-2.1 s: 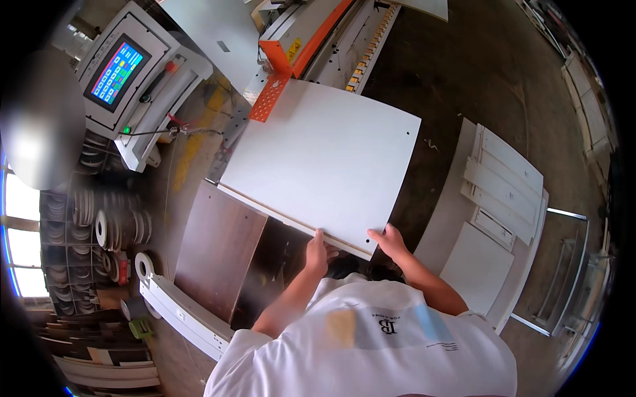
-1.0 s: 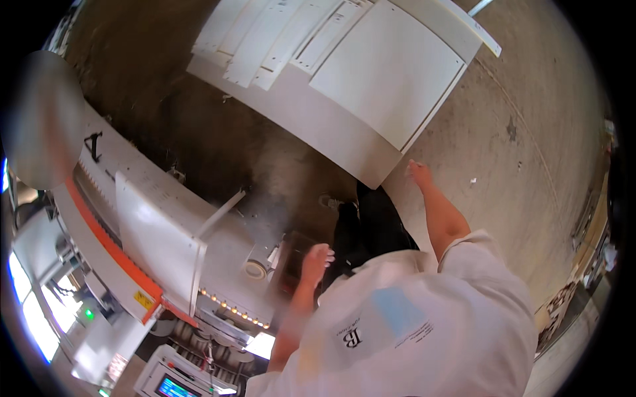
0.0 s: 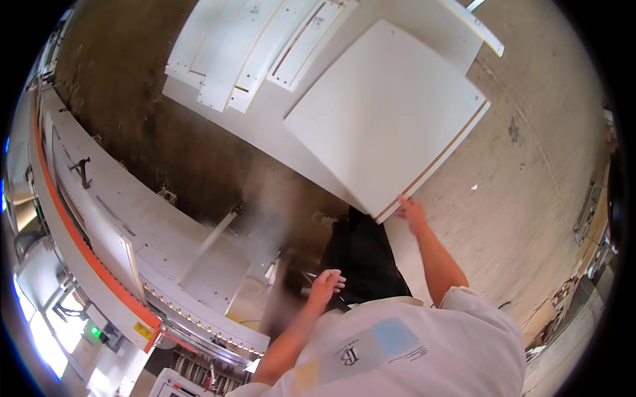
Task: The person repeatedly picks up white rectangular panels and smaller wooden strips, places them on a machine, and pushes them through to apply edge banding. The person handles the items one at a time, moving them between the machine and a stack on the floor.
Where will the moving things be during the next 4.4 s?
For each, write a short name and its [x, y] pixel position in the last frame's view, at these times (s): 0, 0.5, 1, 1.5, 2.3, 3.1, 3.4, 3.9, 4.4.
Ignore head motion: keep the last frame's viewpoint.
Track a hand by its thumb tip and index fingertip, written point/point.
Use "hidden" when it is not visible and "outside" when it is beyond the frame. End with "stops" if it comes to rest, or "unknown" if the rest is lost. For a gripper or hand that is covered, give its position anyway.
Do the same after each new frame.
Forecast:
white square grooved panel: [388, 119] [335, 216] [305, 258] [244, 296] [224, 342] [182, 316] [155, 300] stops
left hand: [336, 274]/[340, 272] [314, 256]/[328, 254] [292, 293]/[297, 288] [272, 336]/[273, 328] [285, 334]/[290, 322] [233, 310]/[237, 301] [249, 305]/[252, 297] [258, 286]/[262, 280] [261, 273]/[267, 270]
right hand: [400, 196]/[398, 200] [329, 270]/[332, 276] [416, 184]/[428, 185] [352, 200]/[365, 197] [291, 308]/[295, 295] [264, 284]/[272, 274] [329, 257]/[335, 242] [340, 221]/[348, 211] [310, 125]/[313, 108]

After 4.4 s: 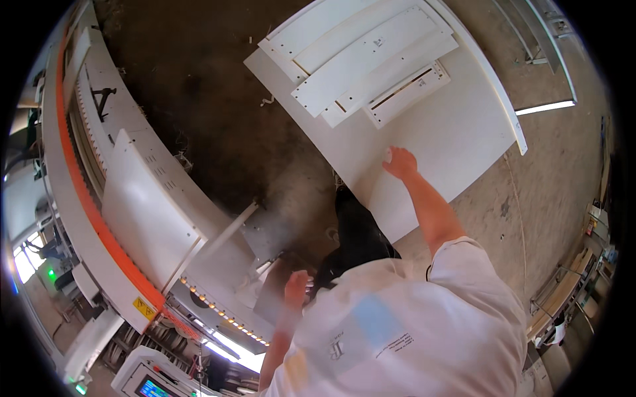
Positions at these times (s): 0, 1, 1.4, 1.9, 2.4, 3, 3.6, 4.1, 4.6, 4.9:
short white grooved strip: [403, 89] [399, 84] [398, 85] [314, 121] [170, 350] [206, 342] [202, 329] [182, 315] [154, 296] [138, 396]
short white grooved strip: [410, 98] [410, 99] [410, 100] [338, 122] [202, 247] [210, 262] [203, 258] [201, 245] [208, 231] [189, 237]
left hand: [304, 274]/[307, 272] [323, 260]/[325, 261] [325, 259]/[327, 259] [321, 232]/[313, 225] [277, 271]/[240, 258] [227, 297]/[225, 290] [214, 307]/[214, 311] [195, 294]/[196, 298] [176, 269]/[176, 270] [221, 277]/[197, 270]
right hand: [386, 164]/[391, 150] [398, 106]/[390, 94] [400, 112]/[391, 101] [343, 150]/[339, 114] [235, 281]/[198, 228] [217, 288]/[171, 250] [213, 287]/[174, 253] [213, 273]/[173, 241] [219, 262]/[177, 231] [183, 269]/[162, 221]

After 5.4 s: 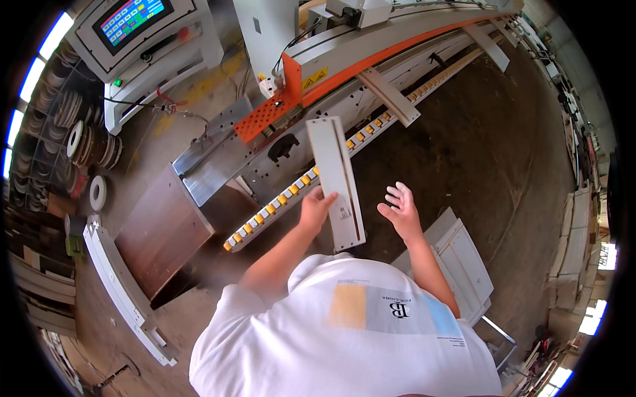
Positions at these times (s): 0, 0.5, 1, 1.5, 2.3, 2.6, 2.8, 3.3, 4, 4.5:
short white grooved strip: [336, 183] [291, 169] [294, 164] [316, 146] [370, 97] stops
long narrow white board: [454, 278] [454, 278] [454, 278] [454, 278] [454, 278] [454, 278] [454, 278] [449, 279] [425, 259] [364, 243]
left hand: [335, 193]/[335, 191] [283, 167]/[279, 166] [284, 159]/[265, 152] [306, 140]/[290, 128] [348, 191]/[349, 188] [332, 247]/[332, 246] [324, 259]/[322, 258] [329, 263]/[326, 263] [364, 246]/[365, 242] [273, 193]/[283, 183]
right hand: [381, 207]/[398, 184] [386, 239]/[399, 224] [390, 265]/[399, 256] [391, 274]/[398, 269] [359, 305]/[361, 305] [384, 281]/[380, 285] [403, 268]/[396, 269] [411, 270]/[403, 269] [371, 262]/[360, 264] [439, 287]/[431, 292]

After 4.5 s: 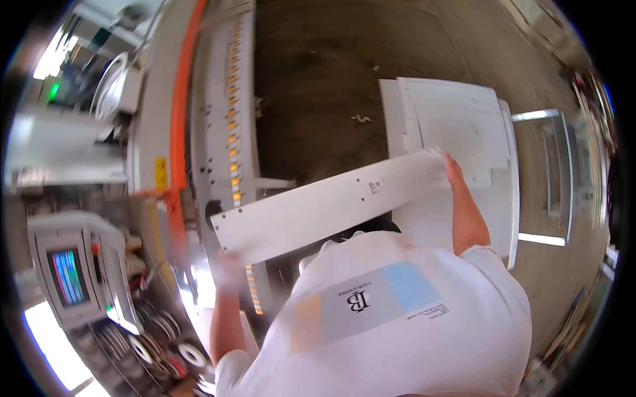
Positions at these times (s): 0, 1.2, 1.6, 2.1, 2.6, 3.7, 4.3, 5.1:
long narrow white board: [333, 206] [287, 203] [282, 170] [276, 139] stops
long narrow white board: [452, 96] [452, 96] [452, 96] [452, 96] [452, 96] [435, 116] [401, 148] [326, 216]
left hand: [237, 256]/[238, 239] [225, 229]/[211, 233] [217, 198]/[202, 203] [280, 192]/[281, 189] [336, 242]/[336, 241] [345, 220]/[345, 221] [365, 194]/[365, 189] [219, 266]/[234, 250]
right hand: [442, 152]/[444, 160] [383, 186]/[383, 188] [378, 149]/[377, 153] [395, 137]/[390, 145] [407, 121]/[414, 123] [407, 140]/[399, 149] [377, 195]/[369, 206] [447, 160]/[436, 161]

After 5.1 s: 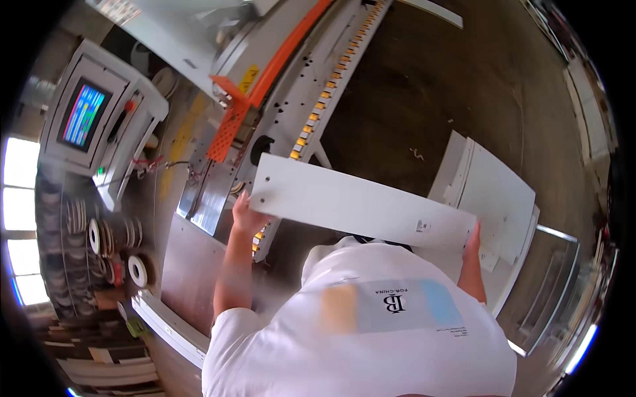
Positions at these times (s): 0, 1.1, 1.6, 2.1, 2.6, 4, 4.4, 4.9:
long narrow white board: [363, 206] [326, 161] [335, 122] outside stops
large white grooved panel: [494, 198] [494, 198] [494, 198] [494, 198] [494, 198] [458, 201] [425, 198] [379, 199]
left hand: [246, 191]/[269, 186] [275, 158]/[255, 155] [285, 130]/[273, 124] [345, 232]/[345, 231] [337, 261]/[336, 258] [399, 204]/[393, 206] [363, 202]/[354, 214] [299, 252]/[298, 267]
right hand: [479, 220]/[468, 217] [414, 207]/[417, 205] [433, 169]/[426, 175] [426, 254]/[418, 260] [450, 228]/[444, 235] [411, 244]/[397, 242] [421, 261]/[410, 259] [419, 255]/[416, 249]

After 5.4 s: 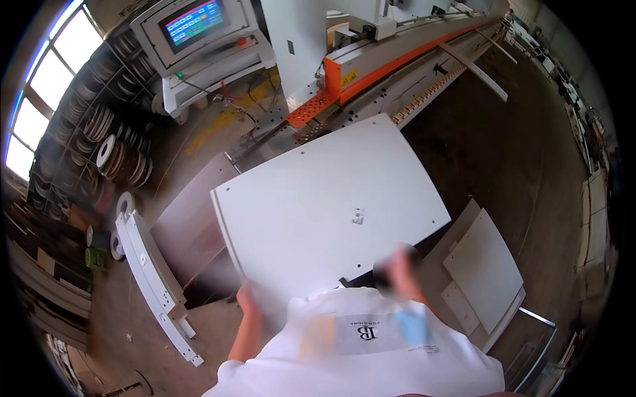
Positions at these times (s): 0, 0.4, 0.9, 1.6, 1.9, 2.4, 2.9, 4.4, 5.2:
large white grooved panel: [328, 213] [287, 215] [299, 204] [326, 179] [342, 163] [379, 126] stops
large white drilled panel: [484, 268] [484, 268] [484, 268] [484, 268] [484, 268] [484, 268] [484, 268] [467, 264] [464, 267]
left hand: [248, 280]/[255, 286] [233, 293]/[239, 294] [248, 281]/[254, 283] [287, 244]/[291, 246] [304, 225]/[309, 229] [351, 262]/[347, 259] [420, 266]/[416, 267] [406, 238]/[401, 241] [374, 243]/[367, 246]
right hand: [396, 246]/[389, 251] [354, 230]/[358, 236] [371, 212]/[374, 216] [401, 263]/[399, 265] [400, 323]/[400, 322] [398, 321]/[394, 322] [380, 340]/[374, 339] [371, 334]/[364, 333] [404, 326]/[399, 327]

